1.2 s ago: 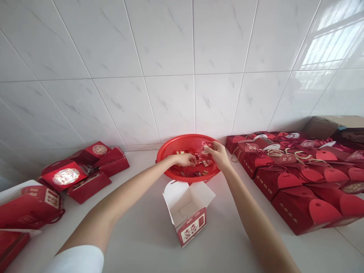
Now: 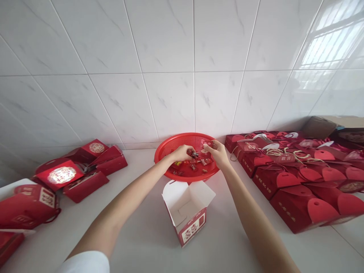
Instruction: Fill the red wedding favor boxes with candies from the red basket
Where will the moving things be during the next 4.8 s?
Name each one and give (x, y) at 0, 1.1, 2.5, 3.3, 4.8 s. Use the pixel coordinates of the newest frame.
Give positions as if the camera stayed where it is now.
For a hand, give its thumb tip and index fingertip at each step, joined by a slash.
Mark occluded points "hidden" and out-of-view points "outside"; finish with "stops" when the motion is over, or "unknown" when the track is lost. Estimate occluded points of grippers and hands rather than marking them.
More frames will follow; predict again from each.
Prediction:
bunch of red, pink and dark wrapped candies: (206, 147) (201, 149) (198, 147) (206, 145) (202, 143)
left hand: (194, 161)/(195, 156) (199, 149)/(199, 144) (205, 135)/(198, 142) unknown

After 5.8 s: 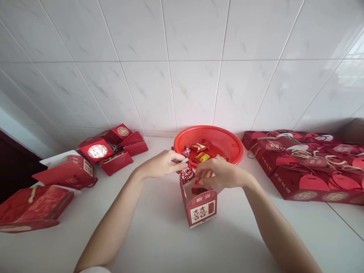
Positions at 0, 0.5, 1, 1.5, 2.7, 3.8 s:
red favor box with double-happiness label: (199, 200) (199, 200) (199, 200) (200, 208) (206, 212) (212, 212)
bunch of red, pink and dark wrapped candies: (200, 184) (194, 208) (194, 208) (194, 208) hidden hidden
red candy packet with white pattern: (187, 174) (199, 178) (204, 208) (204, 208) hidden hidden
left hand: (191, 166)/(176, 172) (196, 169)/(189, 169) (185, 188)/(187, 188) (188, 207)/(190, 200) (210, 209)/(205, 207) (218, 213)/(220, 204)
right hand: (201, 180)/(200, 180) (198, 178)/(198, 173) (210, 178)/(216, 175) (204, 196)/(210, 201) (211, 204)/(217, 191) (206, 216)/(214, 193)

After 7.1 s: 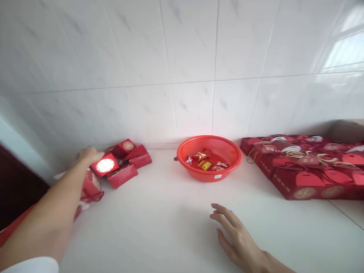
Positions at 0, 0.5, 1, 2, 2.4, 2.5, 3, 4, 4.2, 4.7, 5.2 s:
red favor box with round gold emblem and cord: hidden hidden (146, 160) (225, 204) (229, 203) (230, 199) (221, 204) (204, 204) (204, 194) (204, 200) (204, 200)
right hand: (224, 227)/(211, 219) (222, 227)/(210, 223) (223, 222)/(213, 220) (218, 216)/(212, 201) (222, 218)/(228, 209) (226, 209)/(236, 208) (234, 198)/(225, 184) (221, 191)/(213, 186) (221, 181)/(216, 181) (220, 148)/(219, 150) (218, 154)/(217, 156)

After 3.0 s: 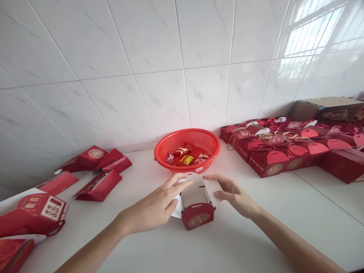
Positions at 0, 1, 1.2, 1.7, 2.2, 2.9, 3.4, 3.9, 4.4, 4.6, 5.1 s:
red favor box with round gold emblem and cord: (196, 204) (181, 205) (181, 194) (183, 200) stops
bunch of red and yellow wrapped candies: hidden hidden hidden hidden hidden (191, 144) (200, 138) stops
left hand: (174, 197)/(195, 183) (176, 227)/(175, 181) (164, 212)/(177, 181) (178, 166)/(178, 169) (190, 163)/(186, 157) (186, 142)/(190, 143) (197, 169)/(204, 163) (184, 158)/(186, 152) (185, 165)/(179, 160) (184, 174)/(180, 169) (180, 151)/(181, 145)
right hand: (213, 191)/(204, 178) (200, 187)/(193, 183) (199, 177)/(194, 178) (198, 142)/(197, 144) (197, 148)/(196, 150) (193, 144)/(195, 143) (200, 134)/(203, 135) stops

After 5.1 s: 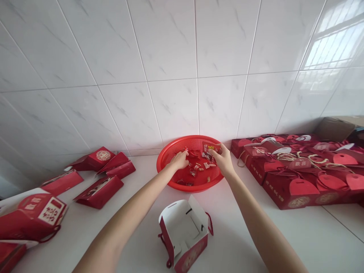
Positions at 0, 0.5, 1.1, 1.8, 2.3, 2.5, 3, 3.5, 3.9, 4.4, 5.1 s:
small red and white wrapped candy: hidden hidden hidden hidden hidden (188, 173) (190, 148) (199, 144) hidden hidden hidden
left hand: (187, 162)/(188, 155) (184, 162)/(187, 150) (190, 164)/(197, 161) (197, 165)/(201, 161) (192, 169)/(191, 164) (190, 175)/(190, 168) (191, 153)/(195, 150) (201, 147)/(203, 144) (198, 150)/(198, 155) (190, 173)/(196, 167) (197, 175)/(198, 172)

